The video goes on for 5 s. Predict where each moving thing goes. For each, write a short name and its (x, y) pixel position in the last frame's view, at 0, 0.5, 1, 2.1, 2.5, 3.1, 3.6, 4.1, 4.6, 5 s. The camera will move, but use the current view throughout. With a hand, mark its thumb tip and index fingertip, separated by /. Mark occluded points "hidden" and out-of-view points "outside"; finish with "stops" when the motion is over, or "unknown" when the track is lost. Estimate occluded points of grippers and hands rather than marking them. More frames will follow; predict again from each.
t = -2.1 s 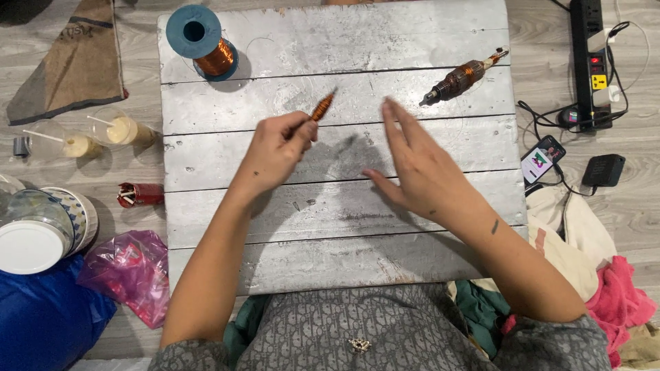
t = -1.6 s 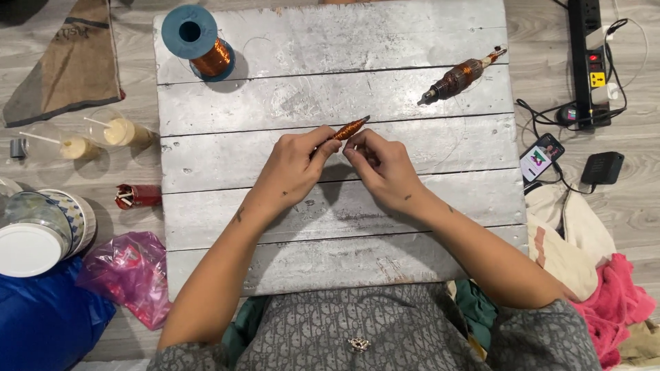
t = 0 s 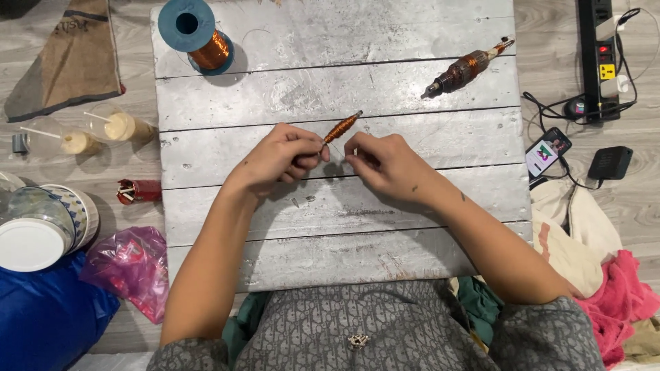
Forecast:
thin rod wound with copper wire: (339, 129) (349, 148) (363, 180) (364, 135) (346, 119) (335, 128) (356, 168) (339, 117) (358, 169) (337, 114)
left hand: (319, 145)/(327, 158) (338, 156)/(346, 172) (344, 181)/(346, 201) (346, 151)/(351, 169) (335, 138)/(343, 149) (321, 143)/(325, 159) (334, 172)/(342, 187) (325, 134)/(335, 149) (337, 173)/(343, 190) (322, 132)/(335, 135)
right hand: (351, 161)/(347, 160) (356, 159)/(352, 158) (358, 140)/(359, 142) (366, 143)/(362, 141) (360, 153)/(357, 153) (352, 148)/(351, 148) (357, 132)/(358, 131) (352, 150)/(346, 146) (355, 139)/(357, 136) (356, 151)/(353, 147)

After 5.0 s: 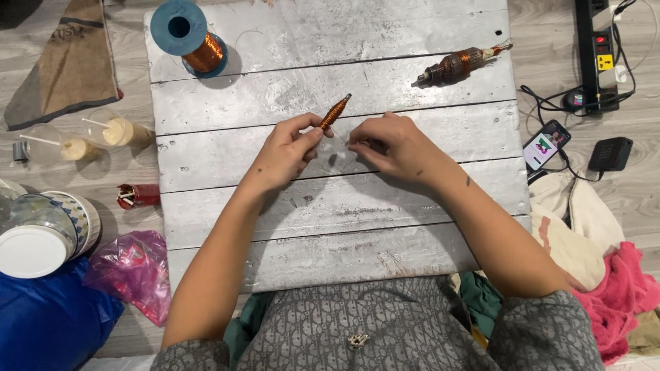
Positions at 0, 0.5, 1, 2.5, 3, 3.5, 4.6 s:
thin rod wound with copper wire: (333, 113) (346, 150) (361, 163) (356, 121) (359, 118) (361, 115) (250, 80)
left hand: (318, 132)/(332, 134) (338, 154)/(344, 169) (340, 168)/(350, 180) (345, 144)/(349, 145) (347, 147)/(349, 135) (342, 136)/(358, 137) (248, 91)/(272, 113)
right hand: (353, 150)/(350, 146) (352, 145)/(353, 144) (358, 139)/(358, 137) (359, 129)/(355, 86) (358, 128)/(357, 83) (355, 131)/(357, 90) (348, 116)/(340, 107)

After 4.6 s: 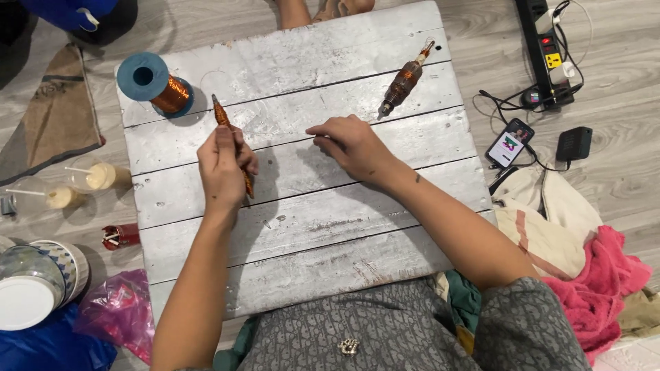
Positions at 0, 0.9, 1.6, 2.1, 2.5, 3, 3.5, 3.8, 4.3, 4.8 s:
thin rod wound with copper wire: (222, 117) (250, 126) (298, 142) (306, 156) (332, 201) (295, 140) (328, 185) (289, 135) (329, 196) (296, 132)
left hand: (221, 127)/(246, 144) (249, 131)/(262, 153) (300, 152)/(296, 170) (293, 175)/(299, 189) (309, 206)/(318, 224) (286, 161)/(297, 177) (313, 196)/(318, 210) (282, 154)/(293, 167) (310, 201)/(318, 217) (290, 152)/(293, 167)
right hand: (316, 140)/(308, 132) (302, 156)/(303, 109) (304, 168)/(300, 141) (321, 174)/(319, 173) (319, 173)/(317, 171) (317, 170)/(307, 169) (314, 151)/(314, 150) (313, 168)/(306, 168) (323, 166)/(320, 165) (321, 165)/(318, 164)

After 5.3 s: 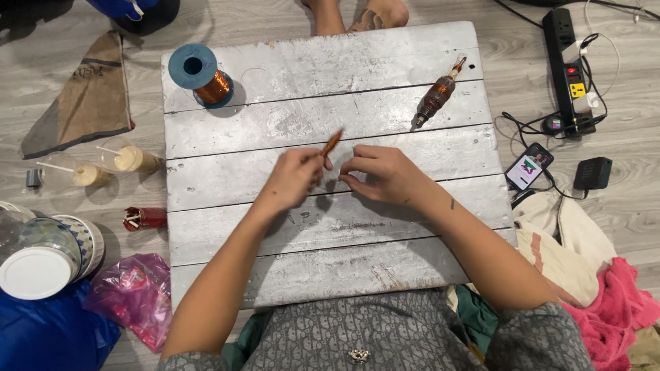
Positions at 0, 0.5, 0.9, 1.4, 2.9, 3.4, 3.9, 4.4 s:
thin rod wound with copper wire: (331, 143) (335, 182) (342, 191) (322, 137) (337, 138) (352, 166) (308, 132) (250, 91)
electric motor armature: (436, 97) (436, 97) (436, 97) (436, 97) (425, 103) (429, 94) (424, 97) (422, 105)
left hand: (321, 160)/(329, 171) (319, 188)/(324, 198) (322, 195)/(327, 213) (312, 157)/(320, 174) (333, 149)/(326, 153) (342, 170)/(342, 165) (310, 141)/(310, 139) (261, 104)/(270, 111)
right hand: (345, 175)/(343, 175) (341, 177)/(340, 176) (340, 167)/(338, 164) (338, 163)/(332, 161) (430, 116)/(413, 93) (422, 109)/(418, 80) (421, 109)/(416, 81) (419, 120)/(411, 91)

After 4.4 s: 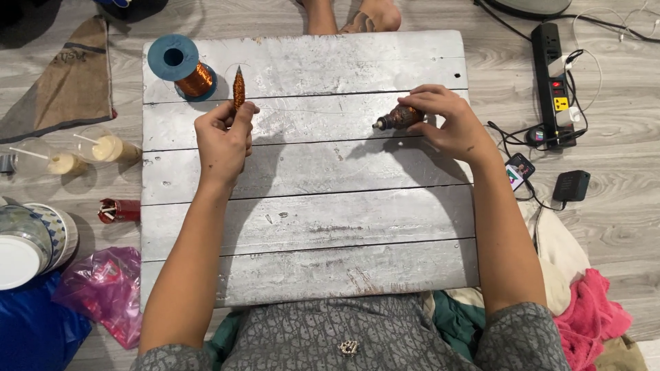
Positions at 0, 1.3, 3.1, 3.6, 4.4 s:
thin rod wound with copper wire: (239, 91) (226, 86) hidden (323, 151) (326, 190)
electric motor armature: (408, 115) (399, 104) (421, 107) (420, 114) (420, 114)
left hand: (250, 105)/(258, 112) (238, 97)/(249, 112) outside (315, 163)/(321, 165) (321, 198)/(314, 214)
right hand: (406, 130)/(399, 102) (395, 119)/(406, 90) (423, 125)/(429, 84) (323, 182)/(324, 164) (333, 187)/(332, 185)

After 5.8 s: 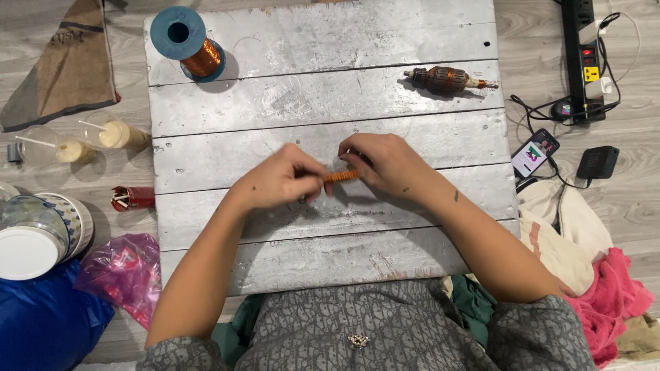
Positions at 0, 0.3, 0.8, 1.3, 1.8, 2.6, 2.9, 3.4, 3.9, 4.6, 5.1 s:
thin rod wound with copper wire: (340, 176) (331, 143) (318, 118) (287, 89) (307, 101) (338, 128) (340, 131) (336, 123) (339, 127) (322, 110) (298, 94)
left hand: (315, 182)/(332, 190) (315, 160)/(319, 171) (313, 133)/(316, 153) (287, 104)/(294, 130) (304, 109)/(310, 139) (330, 135)/(323, 163) (331, 138)/(324, 165) (329, 130)/(323, 158) (332, 134)/(327, 162) (316, 120)/(315, 146) (294, 102)/(294, 130)
right hand: (348, 155)/(343, 152) (343, 165)/(342, 165) (345, 153)/(336, 141) (367, 128)/(356, 99) (355, 133)/(351, 104) (363, 123)/(358, 126) (378, 113)/(389, 143) (373, 122)/(369, 106) (383, 118)/(377, 105) (383, 118)/(373, 114) (379, 117)/(388, 143)

